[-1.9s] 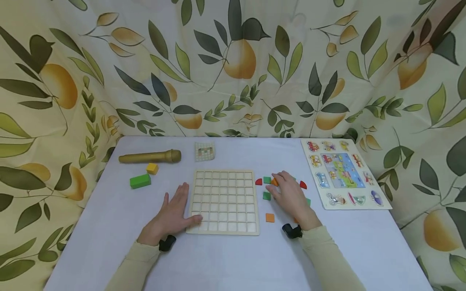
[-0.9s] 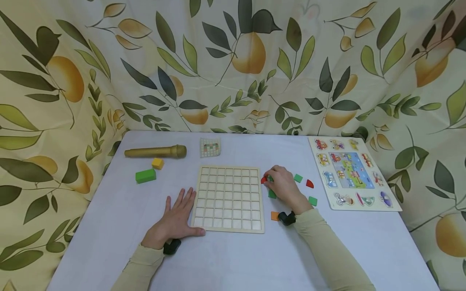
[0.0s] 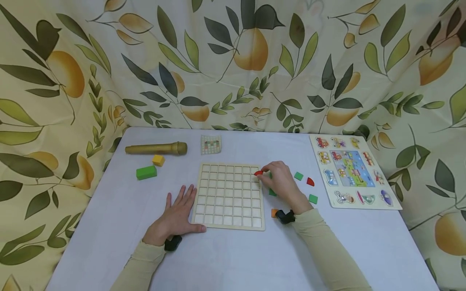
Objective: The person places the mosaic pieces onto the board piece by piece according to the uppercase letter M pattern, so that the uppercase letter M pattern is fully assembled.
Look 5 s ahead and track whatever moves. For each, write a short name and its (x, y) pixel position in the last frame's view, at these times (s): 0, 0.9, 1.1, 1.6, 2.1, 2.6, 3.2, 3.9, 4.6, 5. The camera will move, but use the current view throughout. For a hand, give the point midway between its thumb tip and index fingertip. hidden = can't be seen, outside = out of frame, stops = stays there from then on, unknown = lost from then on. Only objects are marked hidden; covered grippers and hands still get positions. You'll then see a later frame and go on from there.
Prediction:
red quarter-circle mosaic tile: (258, 173) (224, 182) (220, 182) (212, 182) stops
green square mosaic tile: (273, 175) (273, 175) (273, 175) (273, 175) (273, 175) (273, 175) (273, 175) (273, 174) (269, 171) (259, 170)
right hand: (267, 175) (233, 183) (228, 182) (222, 182) (222, 184) (232, 178) (272, 172) (281, 176) (276, 172) (266, 172)

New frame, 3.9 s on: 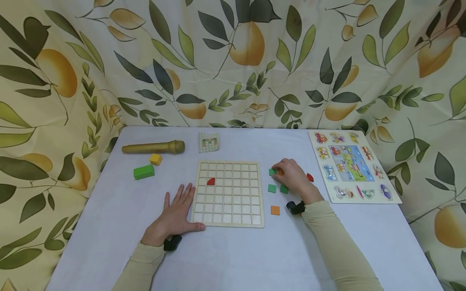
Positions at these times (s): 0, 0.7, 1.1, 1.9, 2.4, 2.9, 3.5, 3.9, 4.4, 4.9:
green square mosaic tile: (272, 171) (268, 168) (257, 168) (236, 176) (227, 177) (221, 181) stops
right hand: (280, 173) (275, 169) (265, 169) (243, 176) (235, 178) (230, 181) (227, 181) (226, 181) (235, 177) (263, 171)

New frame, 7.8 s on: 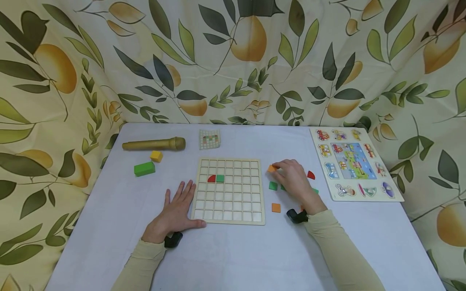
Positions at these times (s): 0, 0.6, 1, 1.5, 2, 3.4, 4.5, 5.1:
orange square mosaic tile: (272, 169) (259, 173) (248, 176) (237, 177) (230, 178) stops
right hand: (280, 169) (267, 174) (256, 177) (244, 178) (238, 178) (256, 171) (302, 169) (307, 170)

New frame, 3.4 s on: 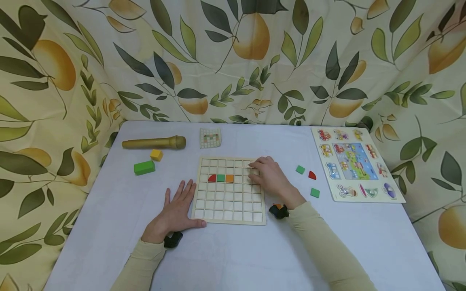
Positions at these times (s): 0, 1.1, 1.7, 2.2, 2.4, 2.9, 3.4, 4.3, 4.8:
green square mosaic tile: (300, 169) (300, 170) (300, 169) (297, 170) (294, 169) (279, 169) (259, 174) (239, 178) (238, 178)
right hand: (257, 170) (303, 169) (308, 170) (306, 171) (302, 170) (287, 170) (268, 174) (247, 178) (246, 178)

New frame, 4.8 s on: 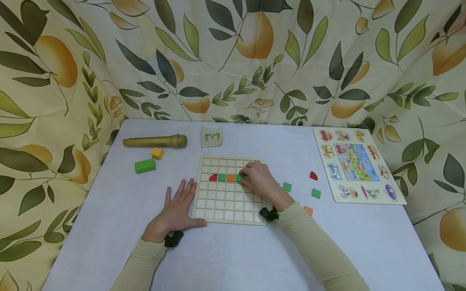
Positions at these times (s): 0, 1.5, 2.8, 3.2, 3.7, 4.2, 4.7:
red quarter-circle mosaic tile: (314, 175) hidden (313, 174) (313, 173) (303, 169) (282, 169) (269, 174)
right hand: (247, 178) (290, 171) (319, 176) (318, 175) (307, 170) (287, 171) (271, 177)

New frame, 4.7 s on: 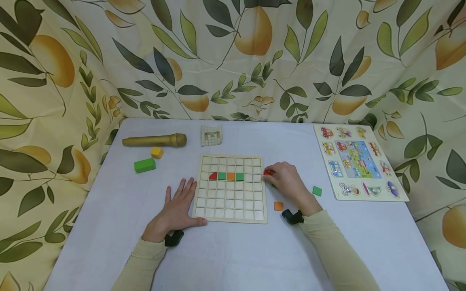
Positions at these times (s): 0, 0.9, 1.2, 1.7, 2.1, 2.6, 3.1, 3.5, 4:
red quarter-circle mosaic tile: (269, 172) (249, 174) stops
green square mosaic tile: (275, 184) (275, 184) (275, 184) (275, 184) (275, 184) (275, 184) (275, 183) (274, 181) (261, 177)
right hand: (271, 175) (254, 177) (254, 177) (260, 175) (274, 174) (282, 179) (282, 183) (281, 182) (269, 178)

